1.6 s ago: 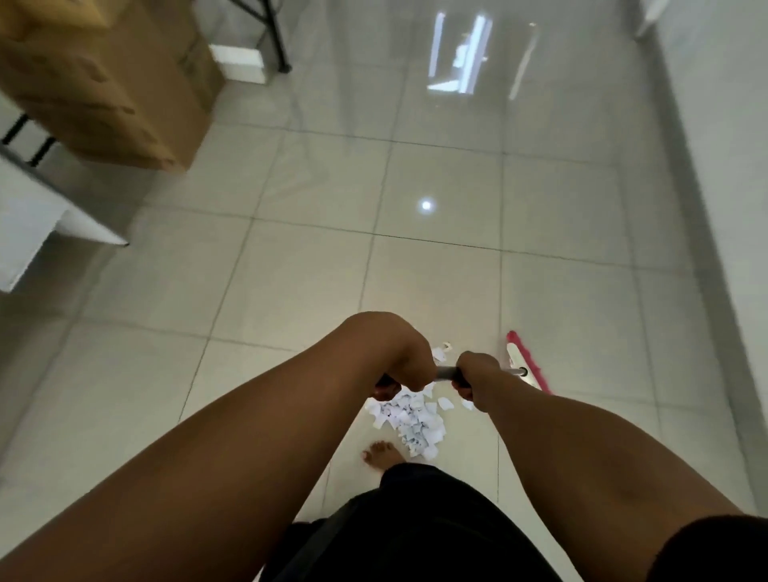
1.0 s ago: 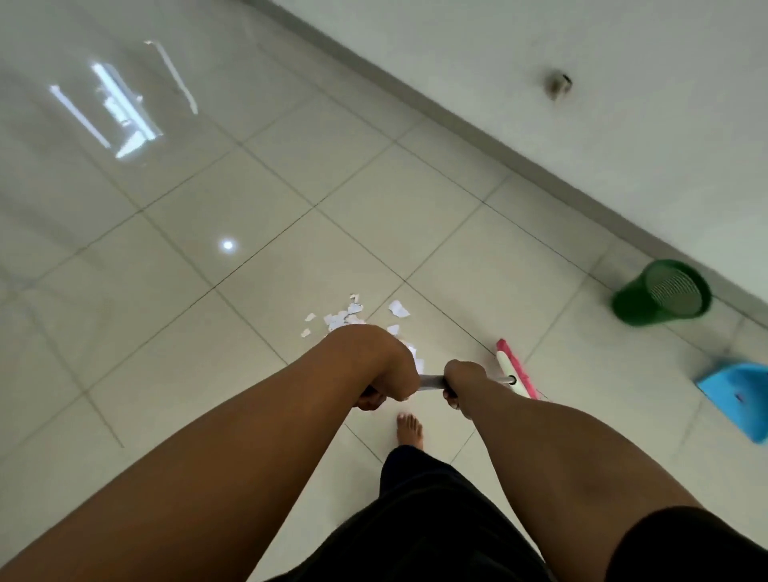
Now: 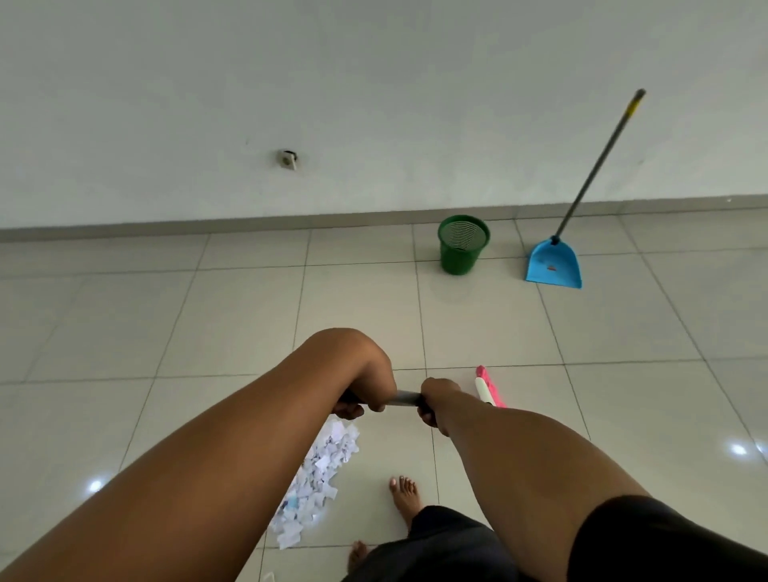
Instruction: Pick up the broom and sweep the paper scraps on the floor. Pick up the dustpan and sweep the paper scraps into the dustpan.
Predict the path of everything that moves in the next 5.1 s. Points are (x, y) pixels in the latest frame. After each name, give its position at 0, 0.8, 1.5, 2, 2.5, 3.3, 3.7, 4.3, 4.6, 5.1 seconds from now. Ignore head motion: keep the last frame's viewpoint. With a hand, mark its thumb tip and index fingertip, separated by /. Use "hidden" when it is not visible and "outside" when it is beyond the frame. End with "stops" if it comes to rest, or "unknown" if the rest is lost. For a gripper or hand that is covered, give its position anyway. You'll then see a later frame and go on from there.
pink and white broom with gray handle: (482, 396) (637, 337) (681, 242) (713, 214) (724, 178) (701, 151) (704, 155) (714, 149) (726, 158) (727, 198)
blue long-handled dustpan: (556, 252) (556, 252) (556, 252) (556, 252) (556, 252) (630, 107) (631, 115) (638, 115) (649, 119) (669, 153)
left hand: (375, 399)/(377, 398) (563, 299)/(553, 305) (634, 197)/(620, 205) (671, 162)/(662, 172) (686, 138)/(678, 150) (657, 90)/(660, 94) (645, 106)/(637, 106) (676, 118)/(666, 118) (708, 124)/(690, 129) (741, 168)/(721, 171)
right hand: (435, 396)/(425, 401) (581, 343)/(570, 346) (637, 263)/(628, 263) (666, 230)/(653, 238) (679, 180)/(671, 182) (680, 145)/(683, 159) (687, 150)/(691, 162) (697, 147)/(697, 153) (709, 153)/(709, 163) (710, 192)/(707, 196)

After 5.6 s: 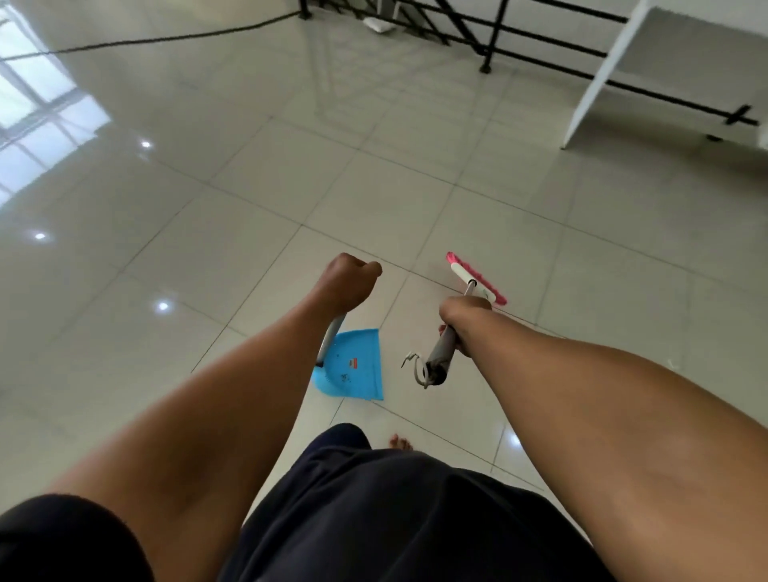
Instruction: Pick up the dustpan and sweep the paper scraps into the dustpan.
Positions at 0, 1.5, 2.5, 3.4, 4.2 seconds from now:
pink and white broom with gray handle: (468, 293) (478, 286) (308, 330) (546, 412) outside
blue long-handled dustpan: (346, 365) (378, 322) (298, 413) (511, 463) outside
left hand: (377, 267)/(368, 289) (399, 237)/(393, 255) (238, 334)/(254, 353) (491, 353)/(495, 373) outside
right hand: (448, 313)/(452, 317) (467, 307)/(469, 311) (331, 340)/(339, 338) (596, 447)/(588, 433) outside

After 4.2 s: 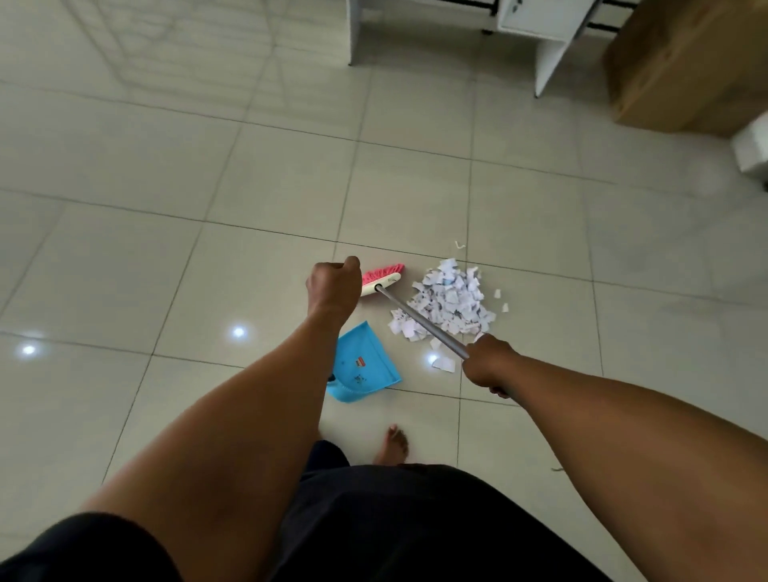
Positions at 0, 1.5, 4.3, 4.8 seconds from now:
pink and white broom with gray handle: (432, 329) (412, 334) (345, 289) (337, 296)
blue long-handled dustpan: (356, 364) (303, 303) (328, 305) (327, 306)
bunch of white paper scraps: (448, 302) (448, 302) (323, 269) (319, 275)
left hand: (352, 266)/(350, 286) (382, 240)/(367, 259) (428, 237)/(417, 248) (422, 240)/(413, 251)
right hand: (472, 364)/(476, 358) (391, 356)/(391, 356) (336, 309)/(326, 316) unknown

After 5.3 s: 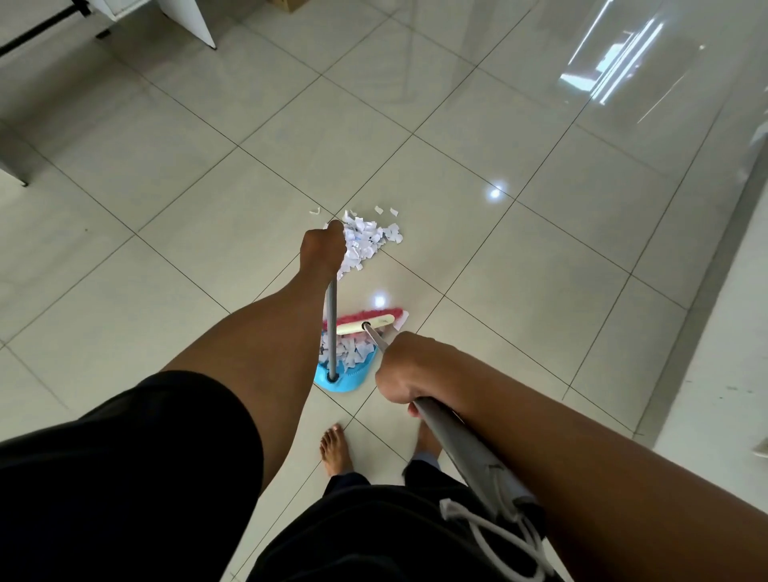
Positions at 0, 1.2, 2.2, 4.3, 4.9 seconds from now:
pink and white broom with gray handle: (382, 344) (422, 345) (405, 331) (389, 390) (450, 342)
blue long-handled dustpan: (343, 360) (361, 377) (343, 403) (328, 419) (356, 435)
bunch of white paper scraps: (349, 348) (363, 364) (343, 388) (330, 419) (358, 414)
left hand: (338, 227)/(342, 245) (369, 250)/(374, 270) (291, 307)/(309, 324) (264, 307)/(280, 322) (310, 317)/(326, 334)
right hand: (388, 381)/(392, 381) (441, 365)/(439, 381) (425, 329)/(427, 335) (423, 399)/(429, 403) (482, 337)/(482, 344)

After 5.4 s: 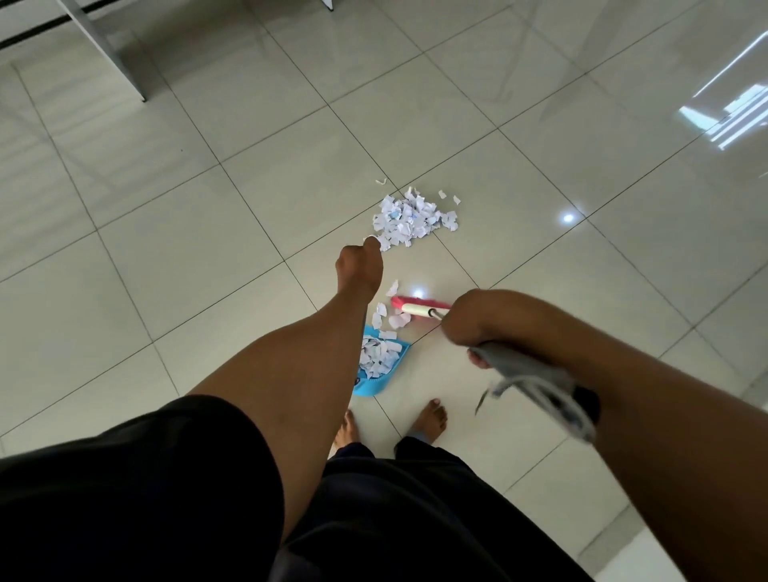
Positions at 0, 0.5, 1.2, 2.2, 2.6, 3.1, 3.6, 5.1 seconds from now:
pink and white broom with gray handle: (439, 316) (447, 353) (442, 292) (460, 337) (453, 376) (470, 352) (412, 365) (142, 525)
blue long-handled dustpan: (376, 364) (370, 368) (355, 366) (363, 377) (368, 379) (364, 379) (341, 391) (225, 368)
bunch of white paper scraps: (379, 353) (374, 362) (360, 352) (367, 360) (367, 373) (367, 366) (344, 372) (232, 360)
left hand: (371, 243)/(379, 266) (355, 242)/(360, 262) (329, 251)/(335, 268) (356, 257)/(363, 274) (360, 255)/(366, 274) (333, 295)/(346, 317) (333, 383)/(337, 379) (178, 404)/(182, 411)
right hand: (450, 333)/(453, 335) (486, 370)/(496, 390) (472, 299)/(475, 306) (496, 353)/(504, 378) (487, 396)/(499, 419) (517, 362)/(525, 381) (445, 374)/(445, 402) outside

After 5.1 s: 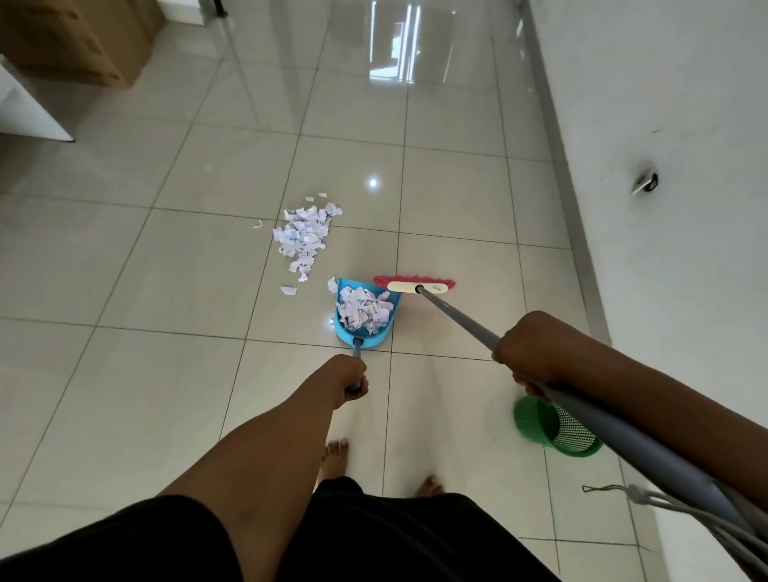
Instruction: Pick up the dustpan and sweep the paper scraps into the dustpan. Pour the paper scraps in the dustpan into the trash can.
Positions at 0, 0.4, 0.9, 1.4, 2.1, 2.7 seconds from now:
pink and white broom with gray handle: (470, 325) (477, 323) (493, 352) (629, 521) outside outside
blue long-handled dustpan: (364, 319) (363, 299) (403, 289) (499, 355) (581, 392) (609, 404)
bunch of white paper scraps: (364, 310) (364, 289) (407, 282) (505, 350) (591, 396) (619, 407)
left hand: (357, 376)/(366, 374) (353, 354)/(363, 353) (368, 332)/(375, 336) (420, 362)/(420, 372) (503, 341)/(504, 345) (536, 343)/(530, 349)
right hand: (505, 355)/(512, 365) (504, 353)/(507, 367) (509, 386)/(505, 399) (660, 577)/outside outside outside

